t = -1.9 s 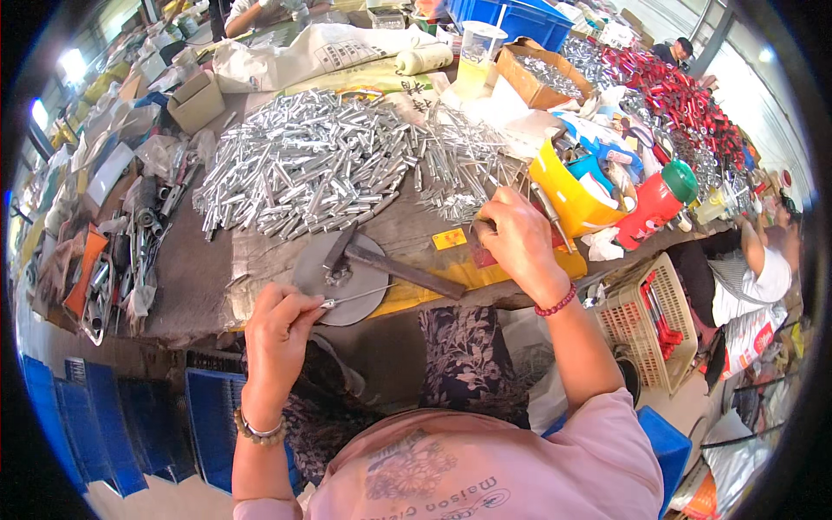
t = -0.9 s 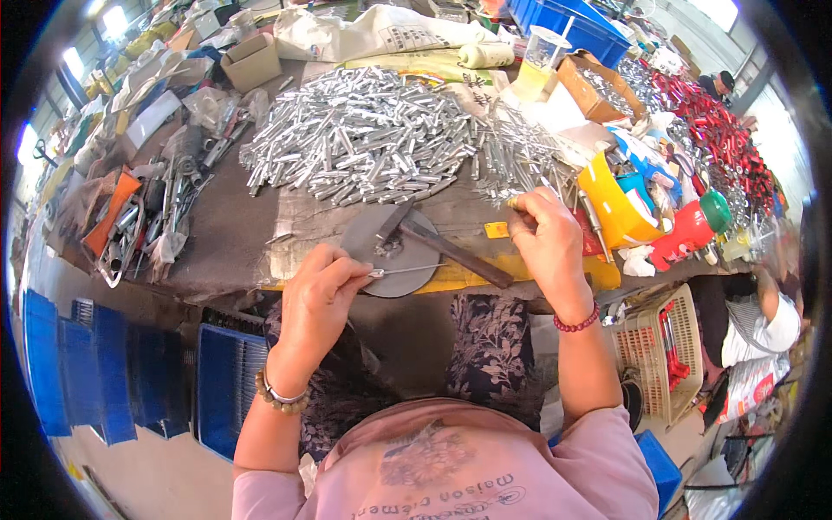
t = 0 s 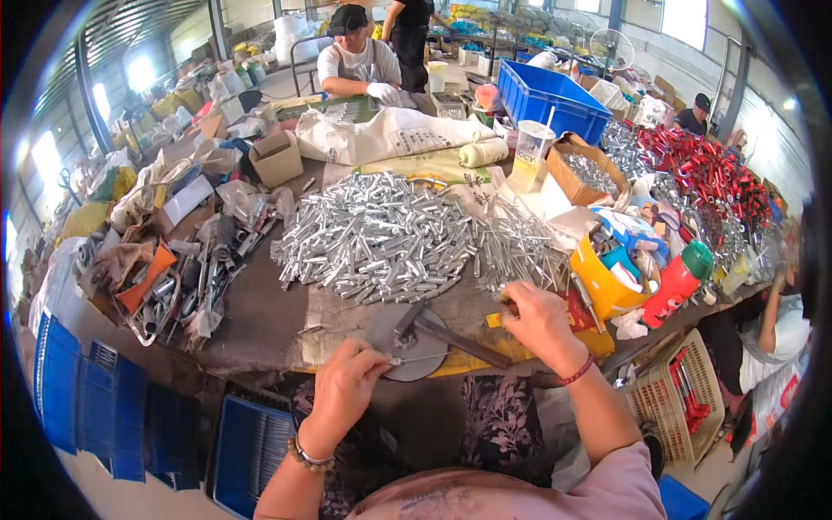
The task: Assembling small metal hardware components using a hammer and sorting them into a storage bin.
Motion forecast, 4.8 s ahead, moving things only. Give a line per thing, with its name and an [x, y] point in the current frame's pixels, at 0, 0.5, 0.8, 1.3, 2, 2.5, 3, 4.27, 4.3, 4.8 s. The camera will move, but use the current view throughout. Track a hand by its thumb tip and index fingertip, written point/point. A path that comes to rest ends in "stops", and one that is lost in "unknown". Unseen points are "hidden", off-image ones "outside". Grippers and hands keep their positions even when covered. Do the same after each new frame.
hammer with dark handle: [445, 335] [445, 335] [445, 335] [445, 335] [421, 349] [429, 329] stops
metal sleeve with thin rod: [407, 360] [396, 354] [395, 357] [397, 355] [402, 354] [402, 360] [397, 369] [270, 425] [273, 423] hidden
left hand: [385, 368]/[383, 361] [385, 360]/[383, 355] [384, 363]/[384, 354] [383, 362]/[383, 351] [386, 363]/[382, 352] [382, 364]/[384, 352] [382, 374]/[363, 344] [268, 415]/[261, 417] [267, 414]/[261, 417] [223, 410]/[228, 412]
right hand: [505, 311]/[509, 303] [397, 339]/[383, 308] [406, 351]/[394, 317] [410, 356]/[392, 330] [455, 373]/[426, 356] [445, 363]/[439, 348] [418, 412]/[418, 396] [447, 358]/[444, 349] [446, 358]/[444, 349] [431, 371]/[425, 364]

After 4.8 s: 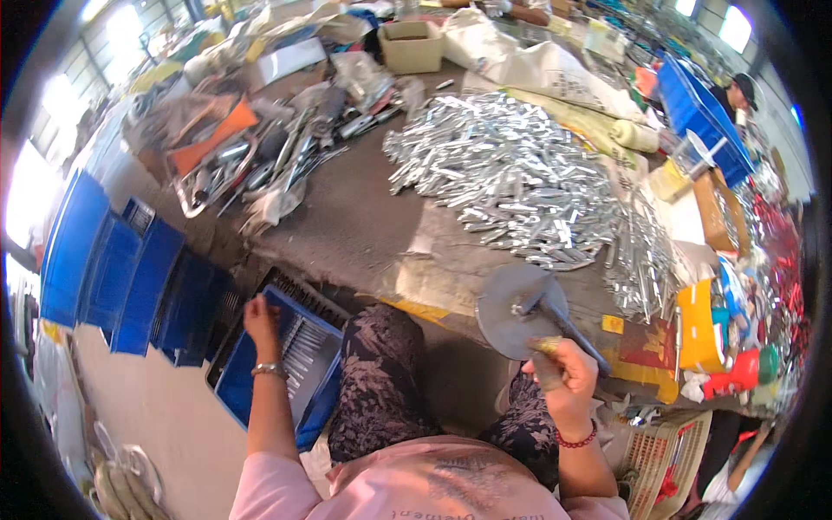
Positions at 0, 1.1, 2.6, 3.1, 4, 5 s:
metal sleeve with thin rod: hidden hidden [493, 314] [513, 319] [508, 327] [501, 325]
left hand: [261, 293]/[266, 296] [446, 217]/[445, 205] [487, 320]/[493, 308] [491, 318]/[492, 303] [485, 326]/[490, 314] [477, 325]/[483, 316]
right hand: [534, 356]/[531, 345] [515, 363]/[521, 345] [531, 336]/[540, 318] [551, 345]/[551, 334] [544, 336]/[542, 338] [612, 316]/[618, 309]

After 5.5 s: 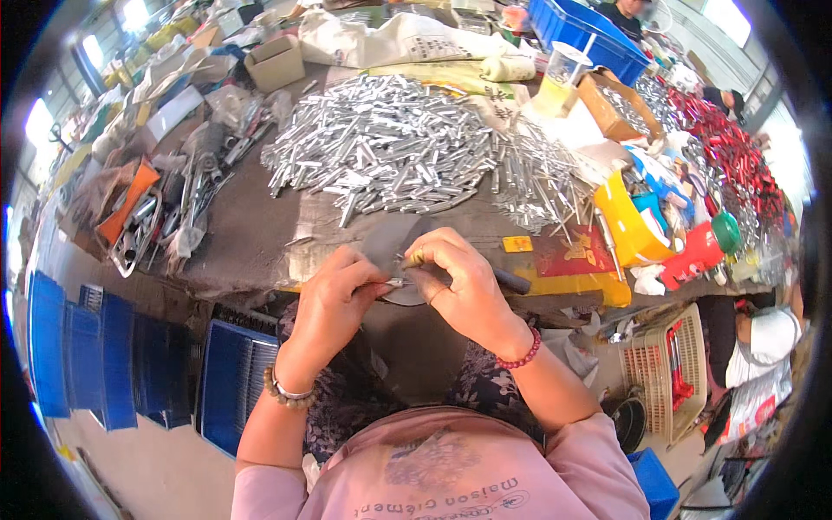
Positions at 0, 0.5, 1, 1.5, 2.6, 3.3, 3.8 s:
hammer with dark handle: [510, 281] [510, 281] [510, 281] [432, 269] [441, 249] stops
metal sleeve with thin rod: [395, 282] [394, 282] [400, 282] [402, 280] [401, 288] [386, 302] [238, 334]
left hand: [382, 290]/[379, 280] [382, 291]/[379, 278] [382, 288]/[378, 277] [384, 290]/[379, 279] [380, 289]/[379, 274] [382, 308]/[356, 272] [238, 336]/[227, 328]
right hand: [414, 275]/[417, 263] [411, 279]/[410, 268] [438, 283]/[425, 263] [464, 305]/[437, 271] [445, 309]/[452, 300] [402, 363]/[404, 342] [449, 279]/[444, 255]

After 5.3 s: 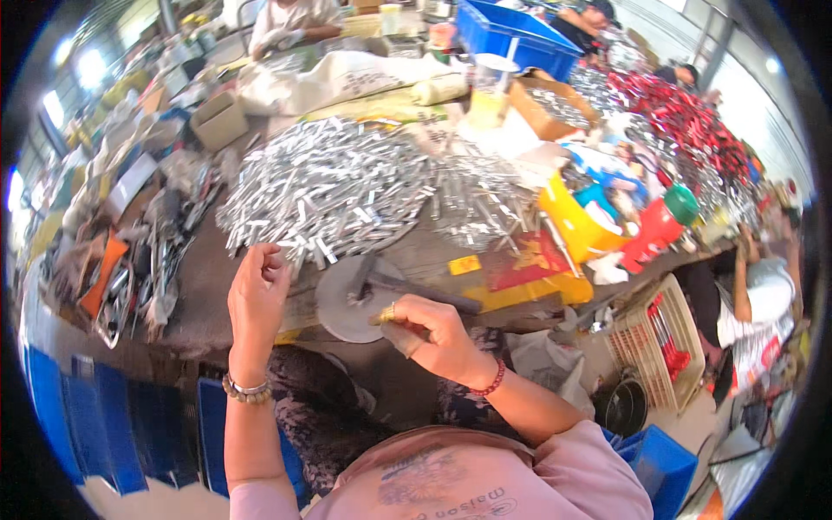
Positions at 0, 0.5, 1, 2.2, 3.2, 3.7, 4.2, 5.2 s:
metal sleeve with thin rod: hidden [334, 273] [366, 301] [356, 317] [349, 320] [359, 317] stops
left hand: [284, 270]/[276, 252] [325, 288]/[318, 265] [358, 314]/[357, 301] [343, 325]/[341, 312] stops
right hand: [386, 335]/[379, 318] [524, 238]/[521, 212] [441, 290]/[425, 278] [400, 319]/[402, 315] [390, 325]/[384, 317] [495, 249]/[494, 247] [492, 255]/[491, 250] [489, 262]/[482, 256]

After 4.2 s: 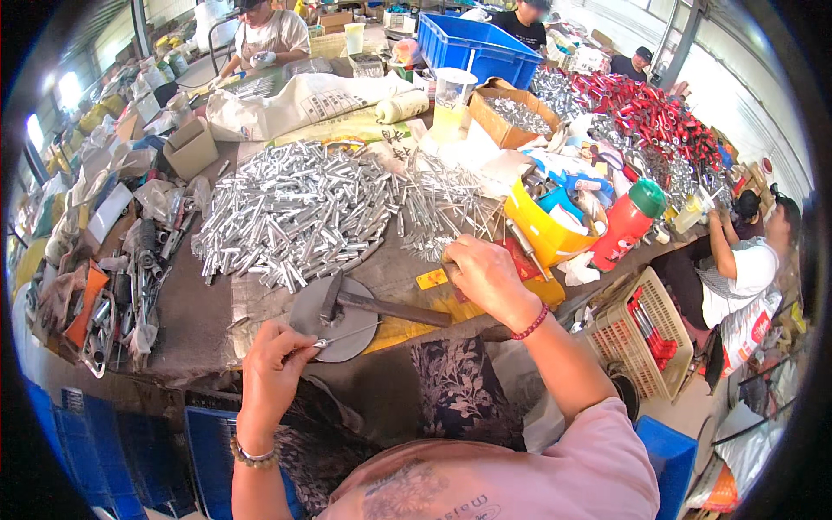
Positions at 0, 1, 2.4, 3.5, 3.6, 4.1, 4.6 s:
metal sleeve with thin rod: [330, 341] [330, 340] [336, 337] [334, 348] [331, 350] [311, 363] [224, 436]
left hand: [311, 350]/[307, 342] [313, 350]/[309, 340] [317, 347]/[313, 337] [318, 349]/[313, 329] [312, 357]/[301, 332] [313, 370]/[288, 346] [226, 433]/[216, 432]
right hand: [457, 267]/[455, 262] [455, 274]/[447, 269] [394, 316]/[369, 292] [374, 378]/[375, 366] [369, 388]/[367, 374] [363, 402]/[349, 378] [371, 338]/[367, 318]

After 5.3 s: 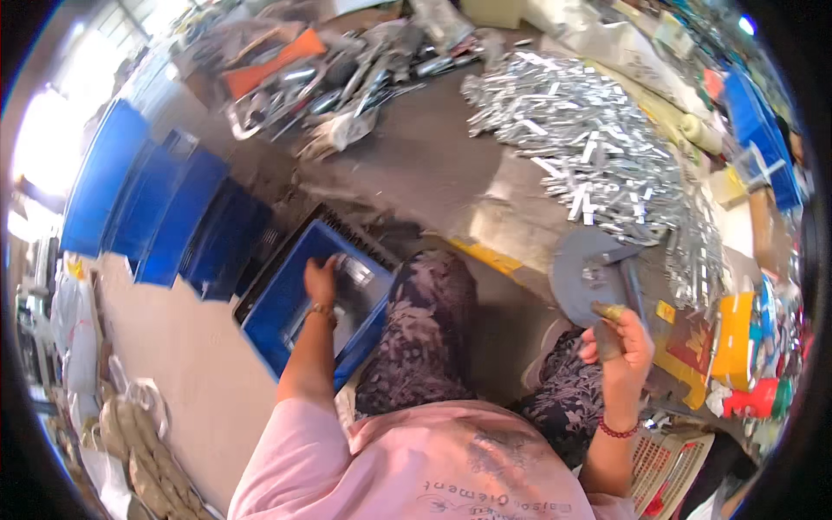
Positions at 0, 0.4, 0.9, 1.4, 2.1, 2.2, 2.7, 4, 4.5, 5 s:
short metal sleeve: hidden hidden hidden [550, 210] [561, 276] [561, 277] [561, 282] [554, 283] [557, 284] [560, 287]
thin metal rod: hidden hidden hidden hidden [683, 327] [682, 321] [597, 302] [583, 298] [586, 299] [592, 303]
left hand: [349, 250]/[339, 253] [485, 189]/[485, 160] [557, 204]/[562, 176] [549, 213]/[555, 194] [548, 278]/[556, 268] [549, 278]/[556, 267] [549, 283]/[555, 271] [541, 284]/[546, 276] [542, 286]/[549, 276] [549, 287]/[551, 278]
right hand: [601, 330]/[602, 312] [584, 330]/[580, 311] [667, 332]/[680, 317] [676, 344]/[679, 345] [683, 353]/[689, 343] [685, 342]/[691, 337] [609, 324]/[613, 321] [667, 309]/[670, 298] [695, 311]/[696, 304] [643, 296]/[637, 291]

